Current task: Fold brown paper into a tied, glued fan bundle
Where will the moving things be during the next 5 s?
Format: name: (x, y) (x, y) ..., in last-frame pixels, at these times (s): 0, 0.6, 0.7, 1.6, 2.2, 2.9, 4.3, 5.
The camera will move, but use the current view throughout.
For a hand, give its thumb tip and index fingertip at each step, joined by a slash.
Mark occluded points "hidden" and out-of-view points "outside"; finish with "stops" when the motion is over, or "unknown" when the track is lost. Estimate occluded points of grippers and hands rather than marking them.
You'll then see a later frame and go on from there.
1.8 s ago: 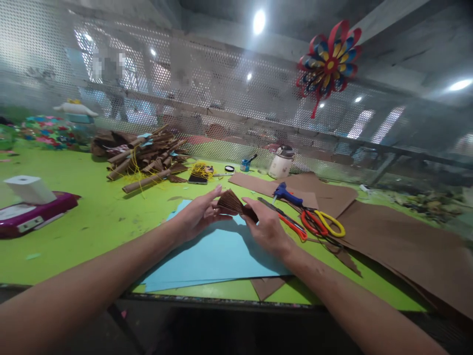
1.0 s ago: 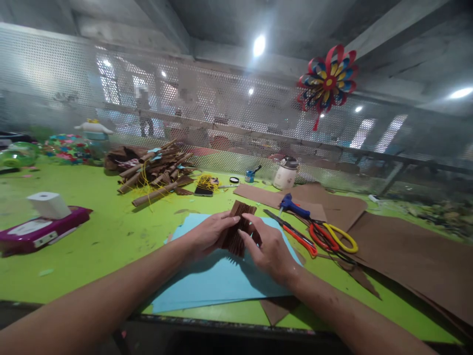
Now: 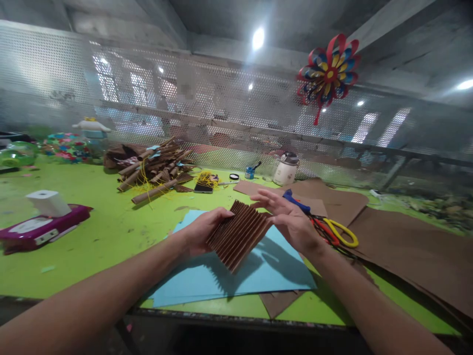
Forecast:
pleated brown paper: (239, 236) (236, 259) (235, 259) (235, 252) (240, 210) (220, 208) (219, 220) (218, 218)
left hand: (234, 216)/(243, 223) (240, 234)/(245, 237) (239, 234)/(242, 238) (237, 231)/(240, 237) (233, 209)/(235, 236) (230, 207)/(240, 216) (230, 214)/(227, 221) (229, 218)/(227, 220)
right hand: (270, 211)/(258, 195) (251, 282)/(234, 228) (251, 284)/(234, 228) (254, 253)/(242, 236) (253, 225)/(246, 225) (215, 226)/(212, 247) (211, 169)/(212, 170) (239, 133)/(244, 136)

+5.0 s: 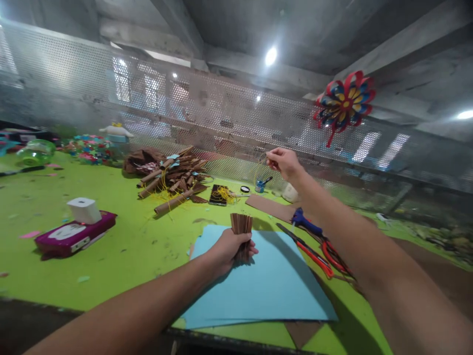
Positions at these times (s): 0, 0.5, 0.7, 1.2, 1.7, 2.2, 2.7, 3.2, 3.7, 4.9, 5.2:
pleated brown paper: (242, 235) (239, 226) (239, 230) (246, 229) (247, 226) (237, 223) (253, 238) (257, 242) (259, 247) (236, 219) (237, 221)
yellow string: (259, 168) (274, 205) (310, 180) (269, 245) (255, 271) (247, 260) (257, 258) (257, 260) (259, 266) (244, 237) (246, 244)
left hand: (253, 236)/(251, 238) (250, 226)/(253, 233) (250, 228)/(253, 236) (258, 229)/(262, 237) (258, 226)/(263, 232) (245, 224)/(248, 225) (264, 243)/(267, 246) (268, 246)/(267, 252) (272, 252)/(268, 255) (244, 219)/(253, 220) (244, 222)/(250, 224)
right hand: (265, 154)/(269, 156) (278, 197)/(278, 193) (331, 175)/(334, 173) (285, 221)/(279, 217) (277, 230)/(270, 228) (254, 265)/(258, 270) (268, 237)/(267, 244) (276, 226)/(276, 231) (279, 222)/(277, 229) (261, 248)/(253, 243) (255, 255)/(255, 264)

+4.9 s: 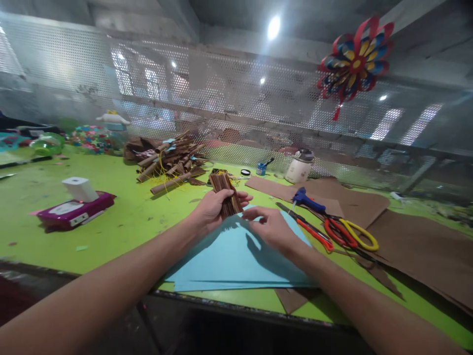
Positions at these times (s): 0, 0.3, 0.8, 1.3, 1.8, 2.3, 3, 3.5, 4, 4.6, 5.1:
pleated brown paper: (225, 194) (227, 197) (228, 199) (227, 200) (242, 216) (242, 228) (240, 236) (256, 198) (261, 192) (262, 199) (272, 196)
yellow string: (234, 212) (235, 219) (240, 213) (238, 223) (245, 246) (240, 249) (235, 252) (235, 222) (239, 200) (235, 201) (241, 200)
left hand: (234, 195)/(244, 195) (235, 198)/(241, 199) (235, 199)/(240, 201) (235, 200)/(238, 201) (252, 220)/(250, 225) (257, 234)/(260, 238) (255, 237)/(256, 239) (237, 187)/(257, 213) (237, 190)/(239, 199) (225, 185)/(231, 188) (225, 195)/(227, 189)
right hand: (251, 222)/(243, 218) (243, 227)/(243, 237) (257, 233)/(257, 240) (249, 240)/(250, 248) (267, 206)/(258, 193) (265, 224)/(238, 207) (256, 223)/(253, 226) (267, 208)/(263, 207) (269, 206)/(271, 207) (271, 213)/(275, 212) (284, 207)/(287, 206)

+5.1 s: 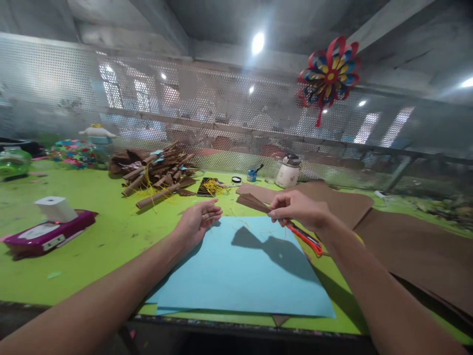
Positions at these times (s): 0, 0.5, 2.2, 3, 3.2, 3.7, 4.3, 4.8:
pleated brown paper: (259, 205) (251, 195) (226, 211) (240, 227) (240, 228) (238, 227) (239, 224) (236, 220)
yellow string: (229, 210) (240, 209) (209, 268) (199, 299) (202, 288) (199, 287) (204, 281) (207, 273)
left hand: (213, 206)/(216, 200) (229, 208)/(234, 212) (230, 209)/(233, 214) (246, 223)/(245, 234) (246, 220)/(249, 233) (244, 219)/(245, 236) (247, 223)/(246, 232) (241, 220)/(244, 230)
right hand: (271, 216)/(273, 214) (255, 207)/(259, 209) outside (249, 215)/(246, 206) (250, 214)/(245, 205) (247, 215)/(245, 203) (249, 214)/(247, 201) (251, 211)/(243, 209)

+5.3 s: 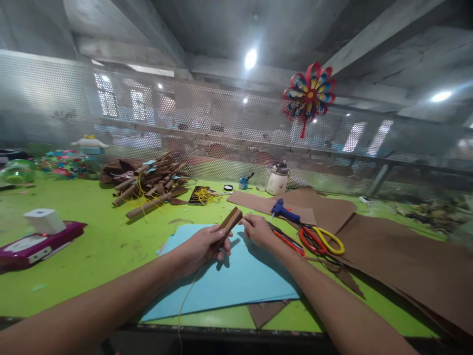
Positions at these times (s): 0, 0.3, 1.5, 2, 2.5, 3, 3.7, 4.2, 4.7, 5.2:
pleated brown paper: (225, 230) (223, 231) (219, 224) (216, 227) (218, 229) (223, 231) (221, 231) (216, 229) stops
yellow string: (194, 281) (192, 283) (195, 278) (193, 282) (189, 287) (188, 288) (188, 290) (193, 285) (192, 287) (191, 291)
blue hot glue gun: (284, 211) (284, 211) (284, 211) (284, 211) (284, 211) (281, 210) (302, 195) (251, 218) stops
left hand: (228, 229)/(233, 237) (226, 231)/(229, 239) (224, 230)/(231, 228) (222, 230)/(226, 233) (223, 231)/(225, 237) (225, 235)/(228, 239) (226, 235)/(227, 238) (223, 232)/(222, 238) stops
right hand: (243, 221)/(239, 228) (249, 212)/(245, 217) (234, 235)/(229, 238) (227, 253)/(221, 250) (268, 203)/(268, 210) (288, 220)/(286, 212) (295, 192)/(297, 193) (253, 218)/(252, 234) (257, 214)/(255, 230) (254, 217)/(254, 233)

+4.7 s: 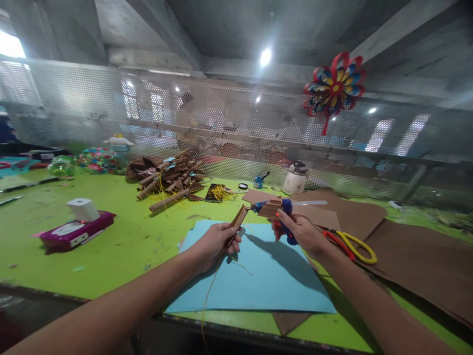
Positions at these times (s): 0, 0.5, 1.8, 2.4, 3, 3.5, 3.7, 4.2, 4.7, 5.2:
blue hot glue gun: (276, 211) (266, 216) (270, 217) (273, 219) (280, 214) (268, 220) (264, 222) (272, 216) (273, 215) (278, 213)
right hand: (279, 212)/(275, 228) (276, 215)/(274, 231) (276, 214)/(278, 235) (275, 216)/(279, 238) (281, 212)/(278, 226) (276, 217)/(275, 234) (274, 220)/(272, 236) (280, 214)/(278, 230) (282, 211)/(278, 224) (283, 210)/(279, 224)

